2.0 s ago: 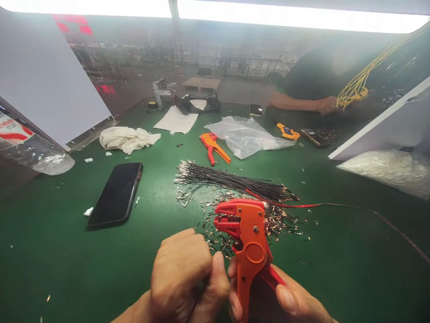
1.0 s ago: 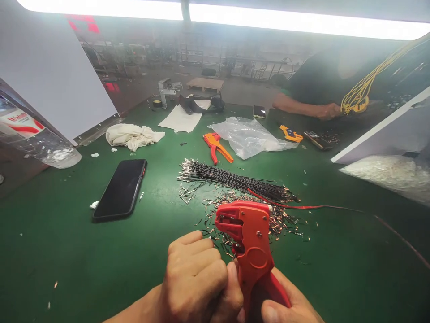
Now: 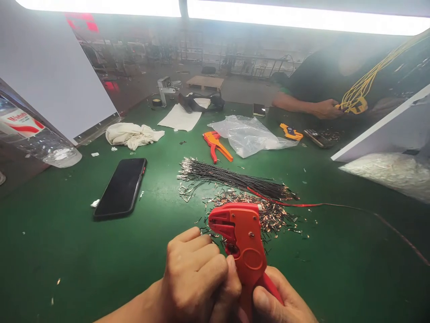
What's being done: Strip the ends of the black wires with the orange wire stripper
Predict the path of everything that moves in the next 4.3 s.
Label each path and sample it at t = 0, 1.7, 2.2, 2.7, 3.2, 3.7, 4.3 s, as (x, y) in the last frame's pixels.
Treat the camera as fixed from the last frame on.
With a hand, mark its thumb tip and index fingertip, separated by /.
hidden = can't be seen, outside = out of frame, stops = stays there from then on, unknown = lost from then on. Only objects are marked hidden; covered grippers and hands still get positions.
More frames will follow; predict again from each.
orange and red wire stripper: (247, 249) (278, 223) (275, 228) (271, 240) (267, 254) (261, 258) (259, 259)
black wire with metal terminal: hidden (198, 258) (163, 224) (164, 211) (169, 216) (160, 218) (158, 223)
left hand: (222, 261)/(215, 300) (246, 254)/(231, 285) (212, 209)/(210, 241) (202, 203)/(202, 231) (204, 212)/(193, 247) (204, 217)/(178, 249) (215, 220)/(195, 250)
right hand: (256, 295)/(241, 311) (269, 269)/(254, 251) (283, 300)/(252, 265) unknown

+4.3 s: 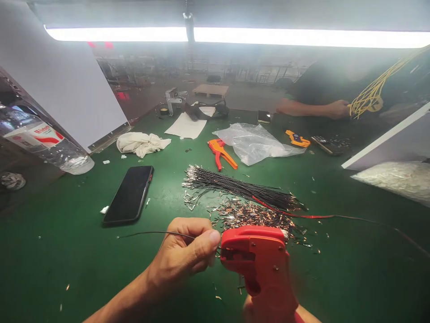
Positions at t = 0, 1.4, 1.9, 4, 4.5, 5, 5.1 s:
orange and red wire stripper: (266, 274) (272, 265) (269, 267) hidden hidden (282, 269) (283, 269)
black wire with metal terminal: (165, 232) (169, 229) (167, 233) (132, 242) (138, 238) (145, 231) (147, 232)
left hand: (220, 232)/(200, 261) (221, 222)/(211, 253) (225, 226)/(218, 244) (224, 225)/(219, 237) (233, 232)/(222, 243) (230, 240)/(219, 250) (229, 239)/(219, 250)
right hand: (263, 287)/(242, 267) (279, 312)/(245, 268) (250, 240)/(221, 247) unknown

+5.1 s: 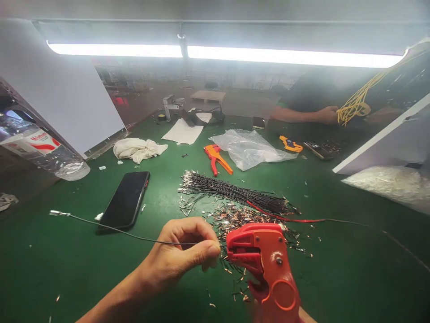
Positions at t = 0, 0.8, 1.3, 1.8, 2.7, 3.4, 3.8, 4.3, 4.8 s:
orange and red wire stripper: (274, 274) (277, 257) (279, 245) (280, 245) (271, 242) (269, 256) (279, 252) (280, 258) (273, 284)
black wire with metal terminal: (141, 239) (129, 250) (146, 289) (171, 284) (184, 284) (223, 266) (223, 267) (222, 273) (229, 287)
left hand: (220, 244)/(211, 255) (219, 232)/(212, 242) (228, 248)/(227, 263) (224, 251)/(223, 271) (217, 250)/(220, 268) (216, 264)/(218, 287) (213, 266)/(217, 295) (213, 274)/(206, 306) (213, 282)/outside

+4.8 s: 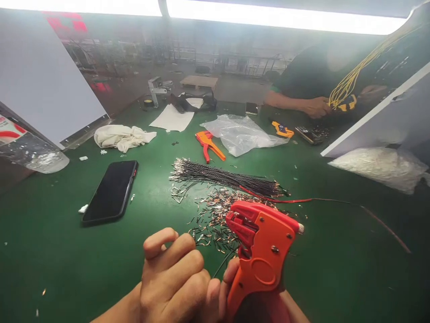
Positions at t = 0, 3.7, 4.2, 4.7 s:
orange and red wire stripper: (263, 260) (268, 236) (272, 238) (276, 240)
black wire with metal terminal: (220, 267) hidden (146, 241) (159, 245)
left hand: (204, 264)/(199, 303) (205, 247)/(207, 283) (190, 218)/(184, 274) (218, 244)/(201, 284)
right hand: (249, 312)/(220, 284) (280, 291)/(240, 266) unknown

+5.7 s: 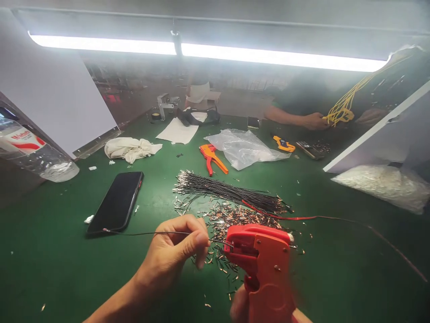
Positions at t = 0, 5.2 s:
left hand: (205, 231)/(197, 255) (218, 242)/(209, 255)
right hand: (257, 287)/(235, 295) (255, 246)/(223, 250)

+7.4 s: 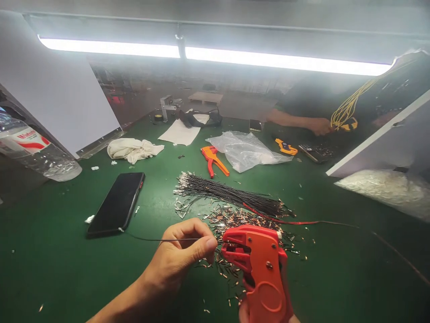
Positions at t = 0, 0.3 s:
right hand: (244, 276)/(229, 267) (251, 267)/(230, 265)

